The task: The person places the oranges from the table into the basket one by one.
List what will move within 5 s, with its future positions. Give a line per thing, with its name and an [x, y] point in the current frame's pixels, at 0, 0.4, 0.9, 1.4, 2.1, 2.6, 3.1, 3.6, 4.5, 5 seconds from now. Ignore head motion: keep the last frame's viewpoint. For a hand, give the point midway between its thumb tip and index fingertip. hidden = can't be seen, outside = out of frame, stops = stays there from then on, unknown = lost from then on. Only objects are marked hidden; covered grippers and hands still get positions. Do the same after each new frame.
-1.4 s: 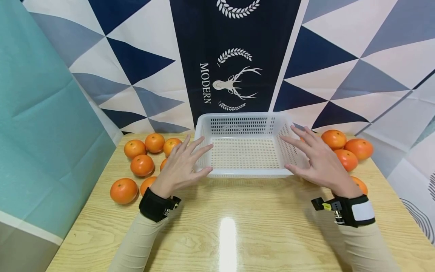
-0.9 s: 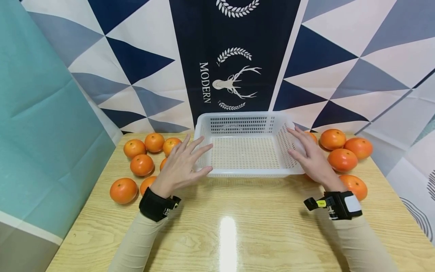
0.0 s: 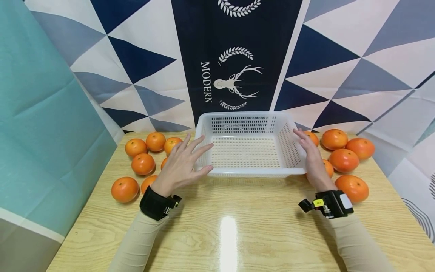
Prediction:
orange: [152, 186] [152, 186] [152, 186] [152, 186] [152, 186] [152, 186] [152, 186] [152, 186] [158, 189] [162, 181]
left hand: [219, 156] [219, 157] [219, 157] [221, 157] [206, 154] [182, 157] [174, 178] [170, 189] [172, 194] [176, 181]
right hand: [306, 131] [305, 134] [304, 141] stops

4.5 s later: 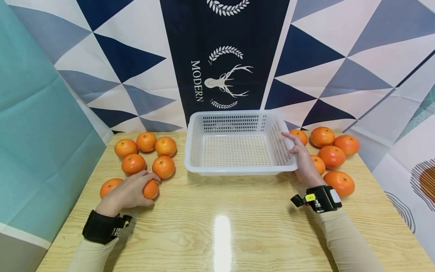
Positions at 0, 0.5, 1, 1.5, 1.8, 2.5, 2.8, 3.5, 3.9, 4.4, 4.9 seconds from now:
orange: [148, 189] [151, 180] [158, 162] [169, 154] [181, 148] [192, 132] [197, 122] [205, 118] [211, 121] [216, 124] [215, 129]
left hand: [163, 194] [168, 181] [171, 162] [181, 155] [194, 149] [204, 134] [209, 125] [216, 122] [222, 124] [226, 129] [226, 131]

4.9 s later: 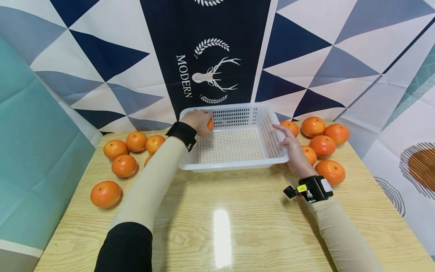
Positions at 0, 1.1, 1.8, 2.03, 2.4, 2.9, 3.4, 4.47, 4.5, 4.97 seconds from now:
orange: [205, 125] [203, 134] stops
left hand: [217, 127] [216, 136] [216, 135] [216, 134] [215, 134] [219, 129] [221, 116] [186, 111] [184, 111] [166, 115]

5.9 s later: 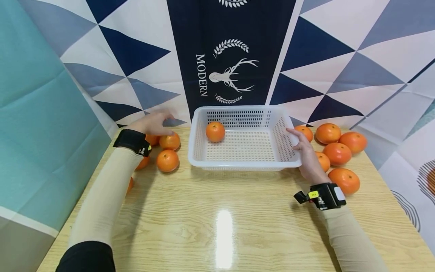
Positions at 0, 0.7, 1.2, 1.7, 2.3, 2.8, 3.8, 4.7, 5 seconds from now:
orange: [170, 141] [171, 140] [171, 140] [171, 134] [173, 114] [184, 113] [216, 115] [234, 118] [238, 117]
left hand: [181, 127] [182, 140] [182, 141] [183, 133] [185, 115] [196, 113] [228, 117] [247, 120] [250, 119]

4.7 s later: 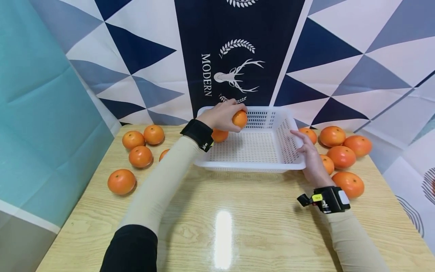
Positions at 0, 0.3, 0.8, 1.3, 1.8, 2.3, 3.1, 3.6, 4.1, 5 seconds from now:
orange: [239, 119] [242, 118] [245, 122] [244, 129] [241, 133] stops
left hand: [251, 121] [254, 120] [256, 124] [254, 132] [253, 135] [252, 134] [254, 128] [260, 122] [255, 118] [217, 107]

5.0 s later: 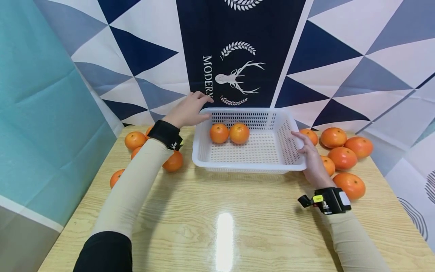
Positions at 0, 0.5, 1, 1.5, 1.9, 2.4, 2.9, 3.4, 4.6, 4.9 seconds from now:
orange: [155, 135] [155, 135] [155, 135] [155, 135] [155, 135] [157, 135] [158, 135] [159, 134] [161, 133] [164, 128]
left hand: [218, 108] [192, 107] [171, 113] [169, 120] [170, 126] [167, 131] [166, 131] [169, 131] [172, 130] [174, 125]

